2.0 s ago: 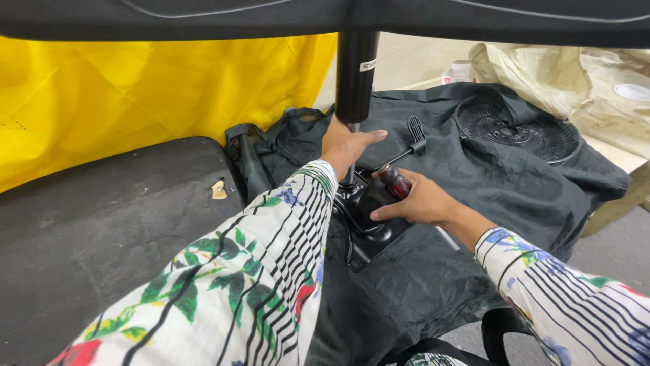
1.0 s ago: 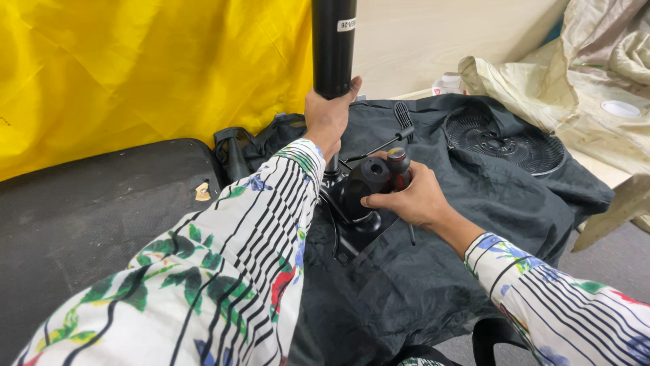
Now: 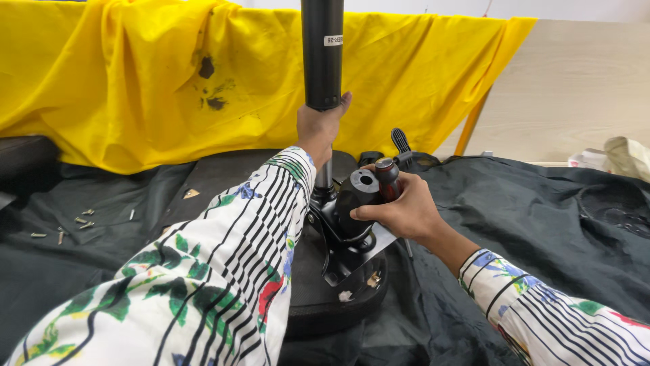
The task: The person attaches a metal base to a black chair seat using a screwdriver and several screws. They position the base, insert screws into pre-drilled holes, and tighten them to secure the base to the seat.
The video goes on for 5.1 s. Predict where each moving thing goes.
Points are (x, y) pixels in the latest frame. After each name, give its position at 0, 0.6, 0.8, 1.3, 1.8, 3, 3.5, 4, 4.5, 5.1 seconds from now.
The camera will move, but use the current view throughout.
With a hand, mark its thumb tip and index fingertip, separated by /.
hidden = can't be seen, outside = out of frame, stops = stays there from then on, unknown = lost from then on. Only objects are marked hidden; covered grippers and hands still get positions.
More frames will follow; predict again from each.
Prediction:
black metal chair base with gas cylinder and mounting plate: (323, 132) (284, 160) (278, 162) (265, 147) (261, 151) (256, 138) (260, 137) stops
red and black screwdriver: (392, 193) (338, 208) (328, 208) (308, 191) (321, 218) (320, 214) (324, 212) stops
left hand: (350, 97)/(340, 108) (309, 127)/(300, 135) (303, 128)/(296, 137) (272, 164)/(256, 171) (287, 256)/(254, 215) (224, 238)/(218, 228) (225, 237)/(224, 228) stops
right hand: (357, 215)/(362, 180) (306, 232)/(324, 211) (296, 231)/(316, 205) (273, 210)/(284, 190) (310, 243)/(313, 229) (306, 226)/(312, 215) (313, 224)/(315, 220) (317, 227)/(318, 222) stops

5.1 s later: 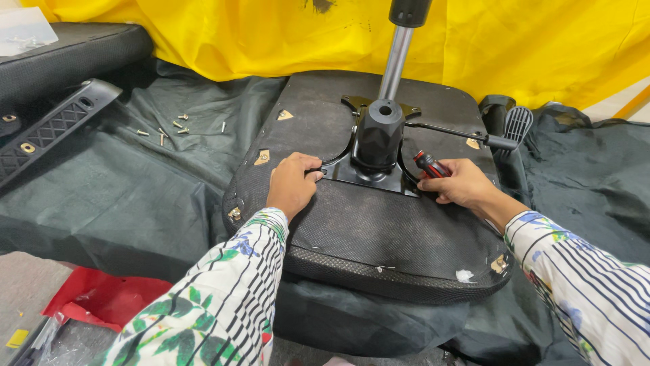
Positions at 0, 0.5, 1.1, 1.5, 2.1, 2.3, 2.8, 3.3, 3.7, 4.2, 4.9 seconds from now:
red and black screwdriver: (439, 172) (441, 172) (441, 171) (438, 172) (414, 201) (383, 201) (349, 177) (288, 141) (272, 151) (270, 156) (277, 144)
small silver screw: (223, 127) (223, 127) (223, 127) (223, 127) (223, 127) (223, 127) (223, 127) (226, 127) (228, 126) (241, 132) (229, 141)
left hand: (319, 173)/(319, 164) (320, 173)/(319, 163) (319, 173)/(319, 163) (319, 173)/(320, 162) (328, 181)/(323, 157) (328, 181)/(322, 158) (313, 171)/(310, 146) (258, 136)/(255, 112) (239, 133)/(238, 121) (249, 136)/(246, 133) (227, 135)/(230, 121)
right hand: (420, 186)/(422, 179) (422, 185)/(423, 179) (422, 185)/(425, 179) (419, 185)/(423, 179) (382, 202)/(396, 210) (354, 209)/(366, 208) (320, 169)/(328, 179) (258, 130)/(270, 135) (254, 143)/(259, 144) (248, 146)/(256, 149) (255, 132)/(262, 137)

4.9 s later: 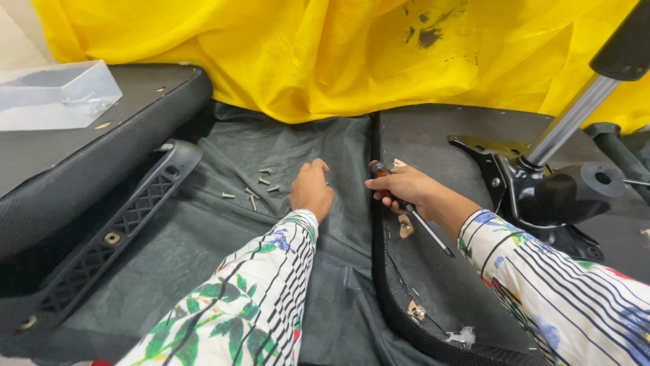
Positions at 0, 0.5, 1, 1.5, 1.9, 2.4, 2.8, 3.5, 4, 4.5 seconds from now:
red and black screwdriver: (399, 197) (368, 197) (324, 192) (314, 187) (324, 184) (320, 190) (337, 187) (436, 187) (625, 277) (638, 272)
small silver screw: (328, 197) (320, 210) stops
small silver screw: (264, 181) (269, 176) (274, 171) (279, 167) (269, 164) (265, 178) (270, 178) (400, 177) (519, 243) (536, 252)
small silver screw: (274, 188) (274, 188) (274, 188) (274, 188) (274, 188) (279, 182) (282, 181) (417, 175) (580, 272) (607, 247)
left hand: (323, 186)/(324, 169) (303, 184)/(304, 172) (283, 176)/(282, 161) (285, 173)/(284, 167) (276, 170)/(273, 158) (276, 182)/(272, 175) (282, 182)/(278, 174) (401, 172)/(393, 165) (494, 235)/(488, 222) (505, 240)/(501, 231)
right hand: (369, 184)/(378, 189) (339, 190)/(350, 188) (292, 192)/(304, 183) (294, 192)/(305, 189) (306, 190)/(309, 181) (295, 192)/(307, 179) (312, 182)/(322, 184) (404, 150)/(417, 165) (562, 259)/(575, 267) (598, 237)/(603, 242)

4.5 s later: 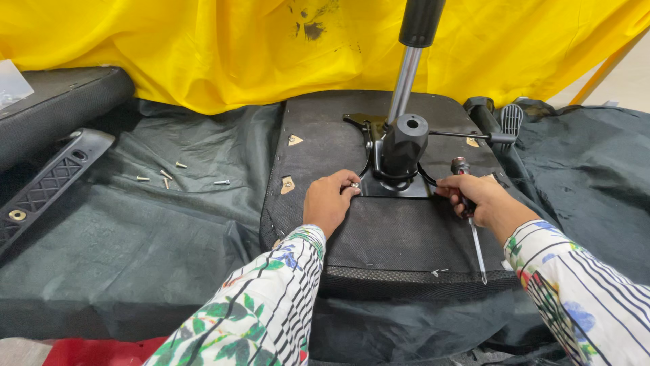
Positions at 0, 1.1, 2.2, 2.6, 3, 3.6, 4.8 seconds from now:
red and black screwdriver: (468, 205) (461, 200) (386, 132) (371, 127) (364, 126) (364, 124) (366, 135)
right hand: (441, 182)/(445, 185) (442, 164)/(454, 174) (378, 107)/(397, 105) (360, 108)/(390, 94) (348, 108)/(379, 89) (352, 105)/(377, 82) (362, 116)/(399, 122)

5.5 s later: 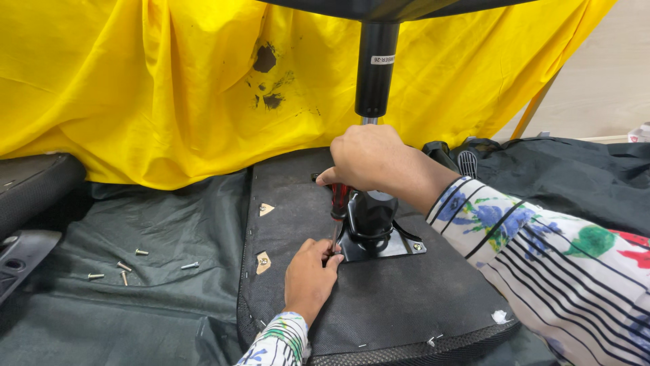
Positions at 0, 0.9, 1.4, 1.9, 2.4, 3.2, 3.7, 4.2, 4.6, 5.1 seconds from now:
right hand: (320, 186)/(356, 173) (335, 205)/(326, 173) (321, 200)/(327, 178) (332, 205)/(324, 183) (323, 184)/(365, 181) (335, 191)/(353, 160) (315, 196)/(347, 184) (347, 198)/(341, 185) (324, 208)/(308, 174) (314, 189)/(343, 163)

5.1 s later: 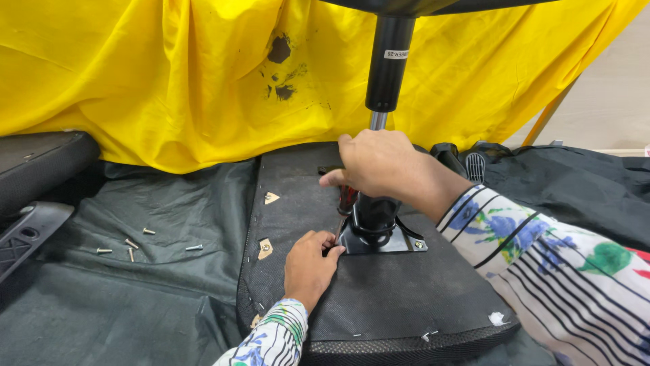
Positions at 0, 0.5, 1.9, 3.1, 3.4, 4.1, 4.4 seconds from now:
red and black screwdriver: (346, 199) (348, 195) (325, 188) (334, 193) stops
right hand: (326, 182)/(357, 159) (333, 176)/(364, 169) (318, 191)/(307, 158) (333, 183)/(322, 166) (316, 165)/(363, 167) (319, 164)/(355, 168) (334, 166)/(344, 162)

